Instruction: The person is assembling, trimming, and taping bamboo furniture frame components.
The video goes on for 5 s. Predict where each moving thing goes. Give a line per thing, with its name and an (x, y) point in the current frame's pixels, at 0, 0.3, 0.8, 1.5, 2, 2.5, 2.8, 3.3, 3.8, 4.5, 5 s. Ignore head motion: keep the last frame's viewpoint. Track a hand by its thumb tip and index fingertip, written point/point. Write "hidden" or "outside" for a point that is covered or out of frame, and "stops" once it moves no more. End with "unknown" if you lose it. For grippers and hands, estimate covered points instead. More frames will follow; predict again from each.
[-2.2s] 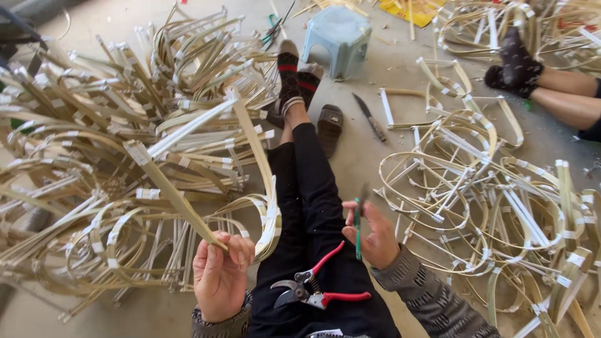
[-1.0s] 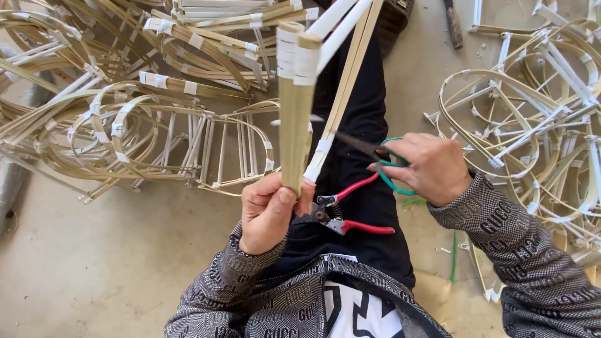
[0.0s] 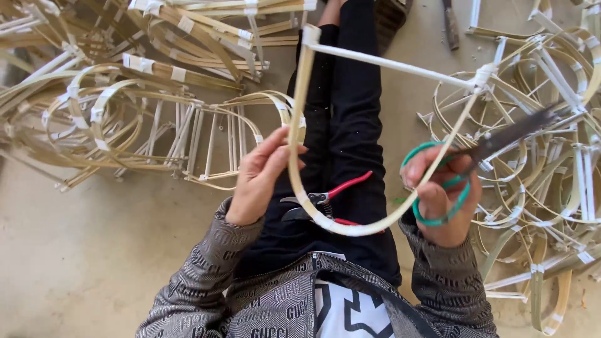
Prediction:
green-handled scissors: (474, 155) (470, 201) (463, 213) (428, 150) (515, 166) (398, 233) (404, 235) stops
U-shaped bamboo frame with white crossbar: (380, 141) (386, 166) (372, 167) (368, 110) (237, 77) (324, 135) (372, 175) (353, 196) (404, 152) (284, 178) (301, 188)
left hand: (286, 152)/(293, 127) (313, 169)/(317, 142) (280, 135)/(307, 132) (343, 179)/(348, 170) (272, 163)/(269, 152) (300, 205)/(308, 189) (325, 239)/(337, 230) (300, 218)/(325, 204) (296, 160)/(317, 129) (321, 167)/(327, 139) (326, 177)/(330, 146)
right hand: (419, 183)/(425, 163) (397, 224)/(422, 187) (411, 225)/(436, 192) (368, 162)/(387, 147) (471, 158)/(487, 159) (404, 233)/(412, 224) (421, 154)/(416, 131) (399, 152)/(393, 139) (470, 145)/(473, 132) (432, 182)/(422, 170) (345, 165)/(346, 167)

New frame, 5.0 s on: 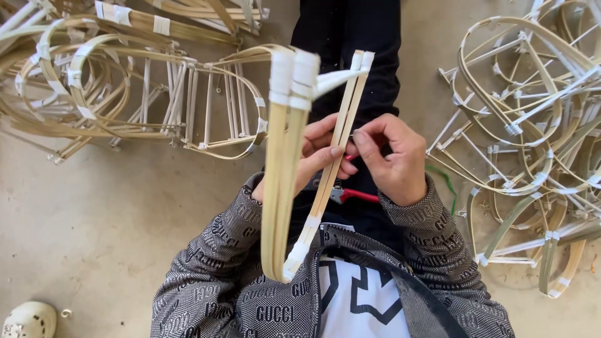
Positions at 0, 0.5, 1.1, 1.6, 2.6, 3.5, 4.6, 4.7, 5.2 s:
red-handled pruning shears: (340, 188) (340, 188) (340, 188) (340, 188) (425, 104) (462, 123) (474, 139) (479, 139) (438, 115)
U-shaped bamboo frame with white crossbar: (310, 160) (277, 121) (562, 73) (576, 65) hidden hidden hidden hidden hidden
U-shaped bamboo frame with white crossbar: (254, 84) (254, 84) (254, 84) (136, 68) (398, 173) (390, 179) (389, 206) (384, 211) (361, 144)
left hand: (338, 148)/(344, 112) (294, 111)/(291, 75) (283, 133)/(275, 106) (115, 142)/(109, 136) (311, 174)/(325, 150) (255, 140)/(264, 146) (291, 142)/(291, 141) (277, 134)/(278, 125) (272, 147)/(278, 133)
right hand: (360, 134)/(361, 136) (419, 175)/(417, 163) (582, 175)/(555, 147) (350, 205)/(333, 153) (387, 117)/(389, 103) (416, 121)/(429, 106) (417, 133)/(434, 117) (422, 131)/(443, 114) (410, 129)/(431, 100)

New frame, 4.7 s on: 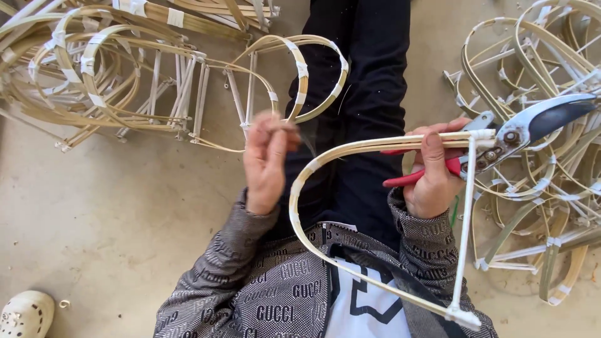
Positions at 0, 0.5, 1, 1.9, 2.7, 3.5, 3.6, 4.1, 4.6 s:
red-handled pruning shears: (488, 146) (448, 120) (328, 180) stops
wooden-handled knife: outside outside outside outside (356, 122) (392, 134) (397, 137) (408, 135) (469, 124)
U-shaped bamboo frame with white crossbar: (390, 216) (359, 148) outside outside outside (330, 43) (339, 55) (349, 57) (392, 20)
left hand: (282, 135)/(283, 126) (277, 148)/(283, 134) (167, 73)/(174, 62) (307, 79)/(310, 60) (338, 128)/(342, 105) (334, 131)/(347, 68) (336, 134)/(352, 76) (345, 136)/(366, 81) (369, 109)/(382, 49)
right hand: (431, 136)/(453, 119) (418, 133)/(441, 104) (386, 152)/(398, 112) (505, 6)/outside (357, 155)/(385, 65) (387, 154)/(391, 104) (392, 155)/(392, 107) (390, 150)/(392, 104) (482, 105)/(507, 93)

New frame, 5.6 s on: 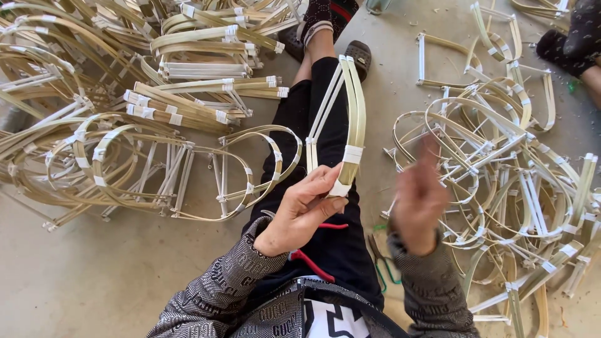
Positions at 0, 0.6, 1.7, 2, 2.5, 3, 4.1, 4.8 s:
red-handled pruning shears: (305, 246) (305, 246) (305, 246) (305, 246) (305, 246) (305, 246) (303, 236) (325, 234)
wooden-handled knife: (424, 174) (347, 194) (359, 210) (326, 205) stops
U-shaped bamboo frame with white crossbar: (338, 127) (312, 103) (334, 174) (338, 173) (329, 174) (346, 184) (249, 259) (265, 314)
left hand: (342, 203)/(350, 166) (334, 194)/(336, 161) (330, 205)/(347, 171) (334, 212)/(333, 205) (325, 240)/(332, 235) (321, 198)/(302, 145) (257, 202)/(272, 183) (289, 234)/(298, 220)
right hand: (417, 171)/(414, 161) (344, 204)/(347, 161) (366, 195)/(374, 177) (351, 207)/(358, 204) (385, 187)/(385, 167) (387, 167)/(382, 153) (319, 260)/(310, 213) (337, 232)/(326, 205)

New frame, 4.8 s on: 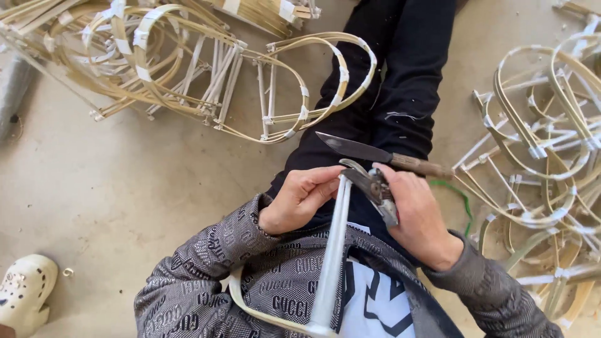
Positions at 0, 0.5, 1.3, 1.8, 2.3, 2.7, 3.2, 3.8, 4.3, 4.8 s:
red-handled pruning shears: (376, 190) (369, 209) (405, 174) (376, 148) (516, 195) (392, 192) (361, 200) (350, 199) (343, 193) (343, 193)
U-shaped bamboo frame with white crossbar: (296, 258) (291, 262) (284, 200) (323, 243) (304, 247) (300, 246) (297, 248) (340, 126) (571, 126) hidden
U-shaped bamboo frame with white crossbar: (305, 80) (305, 80) (305, 80) (305, 80) (305, 80) (305, 80) (305, 80) (305, 80) (305, 80) (258, 39)
U-shaped bamboo frame with white crossbar: (329, 77) (329, 77) (329, 77) (329, 77) (329, 77) (329, 77) (329, 77) (329, 77) (329, 77) (323, 52)
left hand: (338, 183)/(352, 169) (333, 193)/(349, 179) (278, 131)/(289, 107) (343, 188)/(361, 158) (344, 173)/(360, 158) (338, 173)/(354, 160) (338, 183)/(353, 171) (256, 82)/(265, 54) (323, 121)/(326, 93) (233, 105)/(228, 79)
right hand: (393, 193)/(392, 160) (383, 226)/(374, 173) (379, 190)/(385, 173) (342, 178)/(346, 156) (457, 177)/(493, 150) (389, 198)/(405, 160) (371, 203)/(377, 171) (369, 228)/(373, 178) (580, 205)/(566, 186) (337, 210)/(341, 178)

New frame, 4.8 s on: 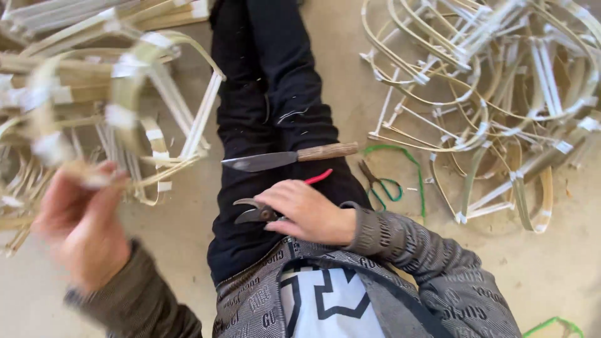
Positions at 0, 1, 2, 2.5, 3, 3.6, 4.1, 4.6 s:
U-shaped bamboo frame with white crossbar: (103, 117) (125, 187) (199, 149) (191, 182) (181, 198) (244, 298) (257, 311) (218, 273)
U-shaped bamboo frame with white crossbar: (169, 99) (204, 84) stops
right hand: (273, 226)/(260, 196) (134, 185)/(123, 177) (274, 143)/(267, 123) (264, 250)/(251, 240) (269, 253)/(246, 223) (289, 202)/(284, 191) (299, 232)/(301, 232) (296, 222)/(273, 180)

